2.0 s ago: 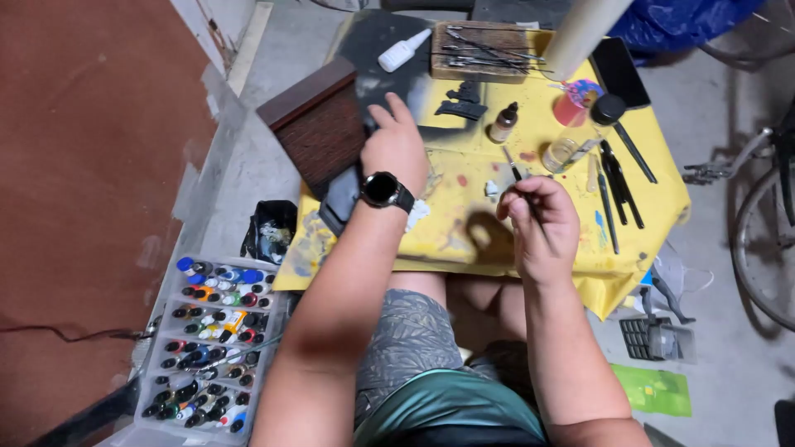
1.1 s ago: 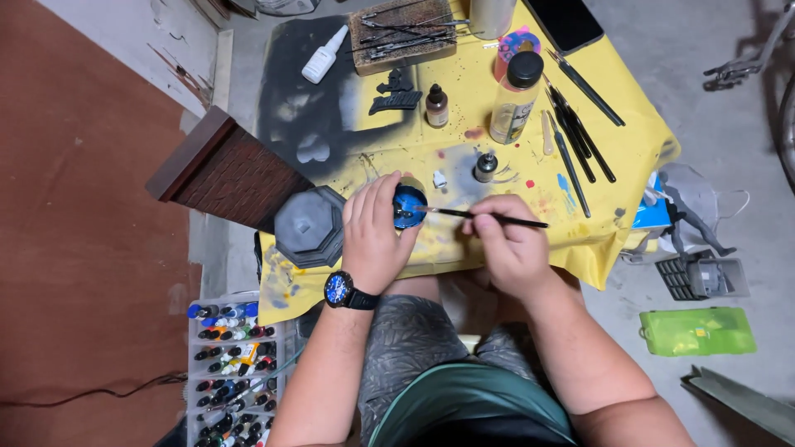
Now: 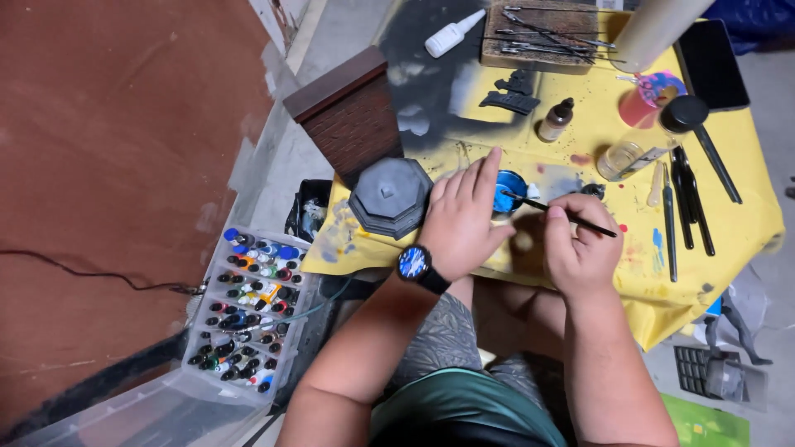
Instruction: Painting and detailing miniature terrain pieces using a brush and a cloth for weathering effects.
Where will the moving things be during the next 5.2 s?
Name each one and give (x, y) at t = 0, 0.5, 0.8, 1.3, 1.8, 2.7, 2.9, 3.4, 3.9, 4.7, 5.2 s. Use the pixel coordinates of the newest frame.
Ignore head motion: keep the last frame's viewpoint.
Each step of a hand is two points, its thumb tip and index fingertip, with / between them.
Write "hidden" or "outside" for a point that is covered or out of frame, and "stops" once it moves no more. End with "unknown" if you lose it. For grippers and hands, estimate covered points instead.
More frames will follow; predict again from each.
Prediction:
black-handled paintbrush: (562, 214) (569, 214) (579, 214) (583, 215) (589, 213) (541, 251) (534, 252) (525, 257) (569, 250) (584, 244) (585, 246)
crumpled paint-stained white tissue: (452, 204) (452, 204) (452, 204) (460, 194) (462, 194) (445, 238) (446, 239) (440, 243) (357, 227) (366, 191) (361, 184)
left hand: (509, 233)/(497, 148) (447, 236)/(451, 220) (440, 220)/(446, 201) (451, 210)/(452, 216) (454, 209)/(455, 211) (451, 248)/(445, 229) (450, 253)/(446, 231) (447, 259)/(440, 233) (339, 228)/(356, 225) (348, 202)/(351, 200) (339, 197)/(343, 196)
right hand: (559, 207)/(551, 206) (570, 206)/(560, 206) (583, 207)/(573, 206) (586, 209)/(580, 207) (596, 207)/(588, 204) (546, 248)/(538, 251) (537, 248)/(529, 250) (525, 252)/(517, 255) (578, 247)/(570, 248) (590, 240)/(584, 240) (593, 239)/(584, 242)

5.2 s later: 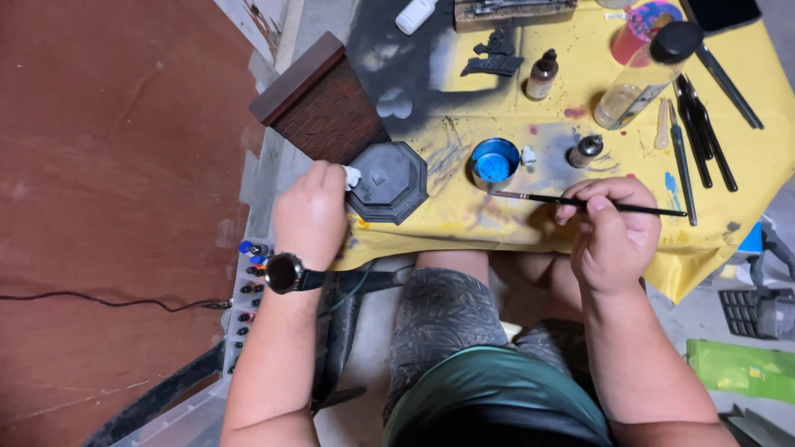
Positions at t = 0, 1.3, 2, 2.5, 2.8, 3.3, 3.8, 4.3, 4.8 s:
black-handled paintbrush: (588, 204) (581, 202) (582, 197) (580, 201) (526, 203) (520, 223) (500, 181) (375, 195) (424, 174)
crumpled paint-stained white tissue: (352, 178) (393, 196) (414, 174) (382, 161) (405, 223) (470, 238) (458, 207) (356, 202) (393, 185)
miniature brick wall with gray octagonal base: (335, 127) (335, 127) (335, 127) (335, 127) (335, 127) (335, 127) (335, 127) (358, 132) (359, 136)
left hand: (330, 195)/(333, 193) (371, 195)/(377, 198) (395, 171)/(400, 176) (362, 173)/(378, 161) (412, 236)/(396, 218) (481, 241)/(471, 233) (330, 186)/(292, 165) (348, 185)/(329, 174) (341, 185)/(326, 173)
right hand: (594, 194)/(586, 199) (588, 196)/(581, 196) (588, 192)/(581, 192) (571, 200)/(558, 190) (501, 231)/(501, 217) (468, 252)/(501, 240) (454, 219)/(476, 204) (362, 215)/(364, 217) (408, 190)/(404, 203)

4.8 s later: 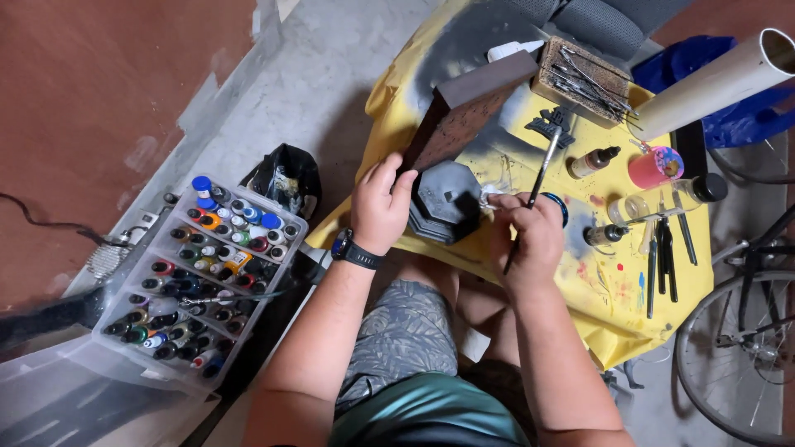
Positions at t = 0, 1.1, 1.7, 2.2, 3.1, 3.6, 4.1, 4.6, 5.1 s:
black-handled paintbrush: (532, 200) (491, 189) (489, 178) (593, 211) (623, 230) (605, 208) (587, 211) (606, 256) (593, 263)
crumpled paint-stained white tissue: (489, 196) (469, 195) (464, 185) (541, 223) (506, 262) (493, 257) (488, 257) (494, 258) (499, 260)
left hand: (415, 171)/(400, 152) (416, 163)/(403, 142) (416, 163)/(402, 143) (411, 157)/(412, 140) (510, 269)/(503, 269) (492, 262)/(486, 251) (491, 260)/(486, 251) (493, 261)/(487, 249) (499, 264)/(496, 252)
right hand: (502, 207)/(496, 217) (475, 204)/(473, 202) (472, 198)/(471, 196) (549, 216)/(581, 219) (645, 225)/(614, 221) (610, 196)/(592, 205) (597, 203)/(581, 209) (632, 250)/(601, 250) (614, 256)/(585, 261)

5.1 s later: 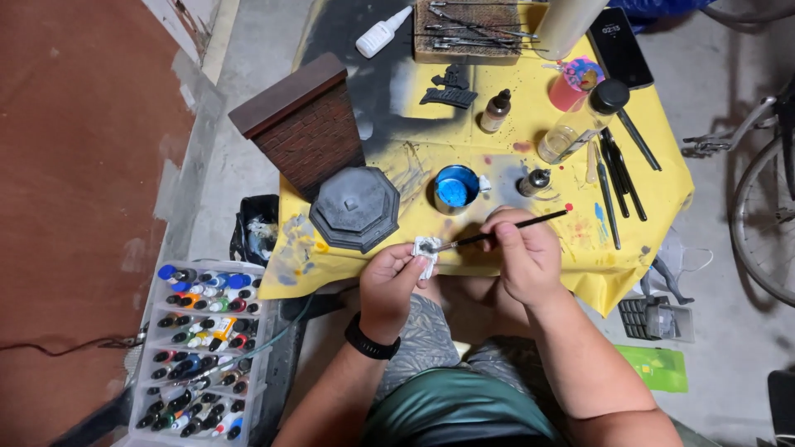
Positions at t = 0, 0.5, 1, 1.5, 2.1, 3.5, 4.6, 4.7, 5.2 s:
black-handled paintbrush: (497, 231) (498, 268) (524, 235) (493, 200) stops
crumpled paint-stained white tissue: (426, 253) (425, 258) (424, 256) (436, 260) (441, 259) (329, 187) (311, 205) (315, 197) (334, 196)
miniature brick wall with gray octagonal base: (314, 144) (314, 144) (314, 144) (314, 144) (314, 144) (338, 146) (332, 144) (331, 146) (338, 141)
left hand: (425, 258)/(422, 246) (423, 261)/(423, 252) (421, 262)/(421, 255) (430, 265)/(426, 259) (433, 264)/(428, 265) (300, 190)/(289, 174) stops
right hand: (503, 221)/(482, 235) (494, 267)/(477, 265) (525, 250)/(518, 239) (511, 269)/(512, 246) (448, 263)/(444, 251) (336, 183)/(336, 181) (315, 196)/(316, 204) (318, 189)/(318, 195) (340, 190)/(339, 193)

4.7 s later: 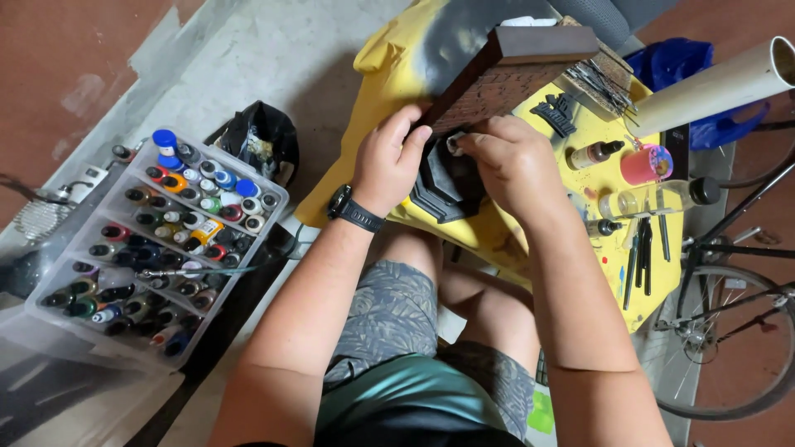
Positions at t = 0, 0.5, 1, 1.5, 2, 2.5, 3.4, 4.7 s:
crumpled paint-stained white tissue: (456, 144) (463, 152) (454, 154) (449, 143) (474, 151) (473, 160) (478, 166) (477, 192)
right hand: (466, 139)/(460, 144) (474, 150)/(471, 152) (462, 142)/(457, 146) (448, 144)/(452, 143) (485, 147)/(480, 150) (486, 161)/(483, 162) (493, 169)/(484, 170) (480, 197)/(481, 198)

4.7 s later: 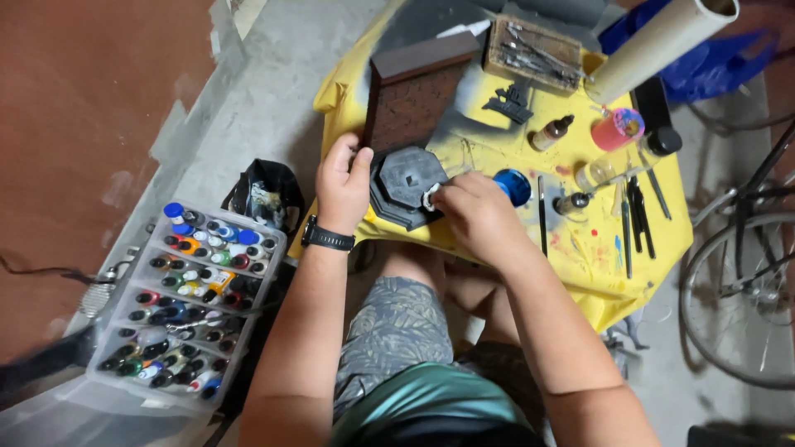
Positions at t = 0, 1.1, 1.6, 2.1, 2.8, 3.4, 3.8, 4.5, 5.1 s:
crumpled paint-stained white tissue: (432, 196) (445, 150) (460, 170) (486, 165) (471, 185) (437, 196) (574, 201) (587, 227) (578, 226)
miniature brick wall with gray octagonal base: (412, 122) (380, 103) (373, 98) (378, 103) (388, 115) (405, 118) (379, 102) (387, 107) (402, 95)
left hand: (368, 148)/(362, 137) (357, 134)/(358, 115) (351, 126)/(353, 109) (354, 133)/(354, 120) (361, 149)/(362, 137) (383, 154)/(371, 142) (359, 143)/(343, 133) (379, 154)/(360, 143) (387, 130)/(381, 112)
right hand: (436, 200)/(438, 201) (458, 152)/(456, 157) (470, 175)/(464, 171) (495, 168)/(490, 165) (480, 191)/(478, 192) (440, 208)/(444, 208) (577, 214)/(581, 208) (591, 238)/(591, 234) (577, 239)/(578, 234)

